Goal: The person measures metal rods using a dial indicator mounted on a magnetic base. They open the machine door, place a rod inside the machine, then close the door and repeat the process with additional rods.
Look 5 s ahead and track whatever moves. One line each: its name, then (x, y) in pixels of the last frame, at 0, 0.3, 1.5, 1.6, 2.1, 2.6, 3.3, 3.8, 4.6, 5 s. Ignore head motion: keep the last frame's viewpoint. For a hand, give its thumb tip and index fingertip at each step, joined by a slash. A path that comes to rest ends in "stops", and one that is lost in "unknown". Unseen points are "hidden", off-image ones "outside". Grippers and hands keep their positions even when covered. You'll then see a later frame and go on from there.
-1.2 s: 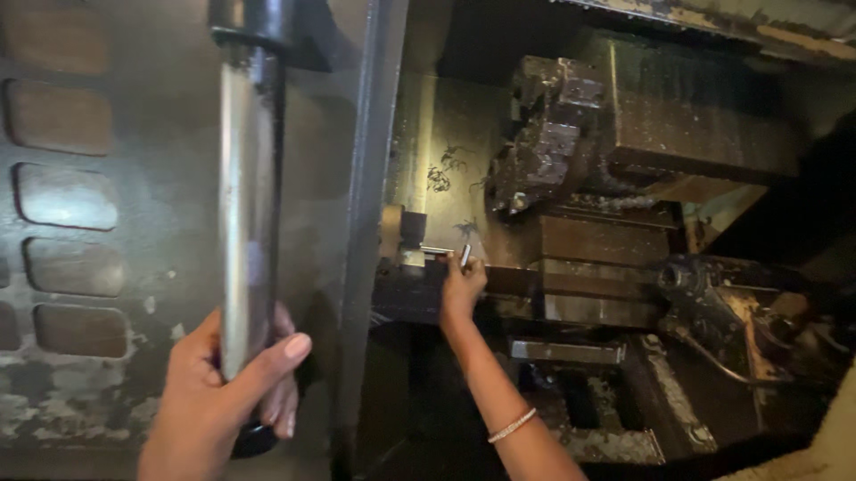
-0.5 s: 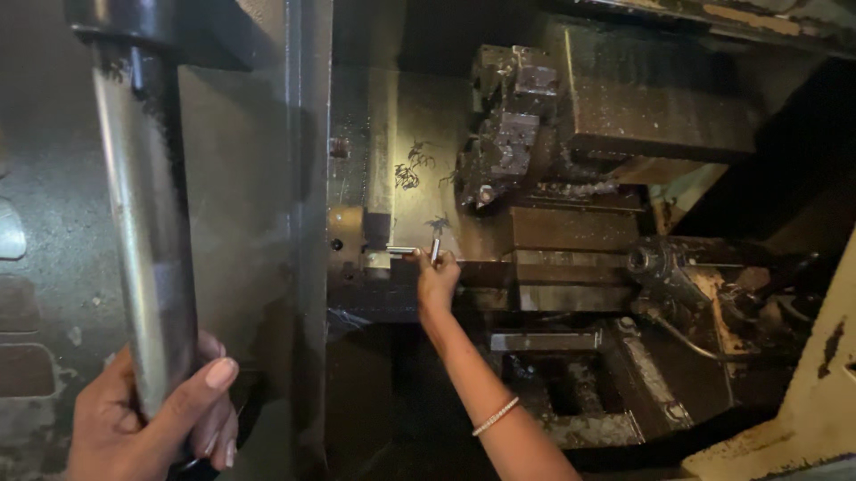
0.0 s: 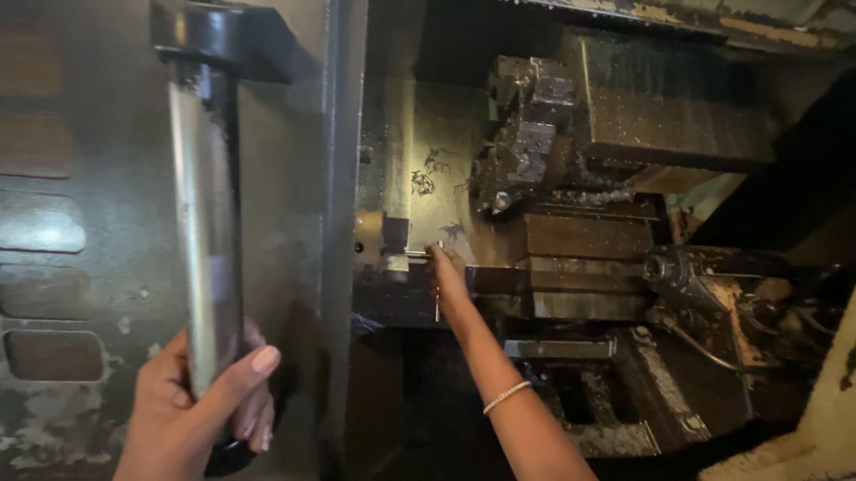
grey sliding machine door with steel handle: (144, 247) (152, 241) (298, 254) (346, 256) (537, 271) (595, 284) (642, 322) (641, 330) stops
shiny metal rod: (437, 291) (440, 272) (624, 409) (673, 432) outside outside outside outside outside outside
left hand: (265, 355)/(260, 348) (272, 351)/(267, 347) (448, 327)/(430, 329) (505, 329)/(485, 329) (742, 345)/(716, 342) (844, 352)/(803, 336) outside outside outside outside
right hand: (434, 245)/(430, 253) (430, 238)/(429, 245) (590, 400)/(600, 402) (640, 415)/(644, 408) outside outside outside outside outside outside

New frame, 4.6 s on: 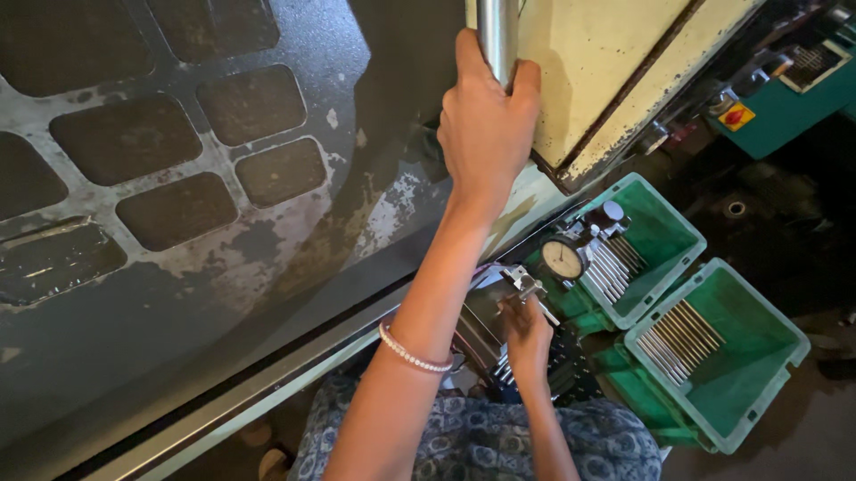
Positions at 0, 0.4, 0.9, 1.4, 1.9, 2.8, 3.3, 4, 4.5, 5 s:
shiny metal rod: (516, 301) (521, 291) (522, 290) (551, 284) (525, 295) (485, 307) (484, 311) (461, 321) (460, 320) (465, 326)
flat metal snap gauge: hidden hidden hidden hidden hidden (461, 323) (440, 327) (430, 342) (432, 338) (423, 314)
left hand: (527, 64)/(490, 47) (525, 67)/(487, 45) (519, 64)/(475, 38) (474, 211)/(434, 180) (500, 288)/(500, 269) (376, 292)/(388, 309) (433, 307)/(439, 330) (438, 309)/(447, 328) (445, 299)/(446, 325) (412, 289)/(425, 309)
right hand: (507, 310)/(512, 293) (510, 307)/(515, 286) (507, 306)/(510, 295) (546, 299)/(545, 294) (521, 296)/(529, 286) (476, 316)/(469, 319) (498, 312)/(478, 315) (475, 327)/(468, 337) (466, 328)/(449, 315) (451, 333)/(454, 339)

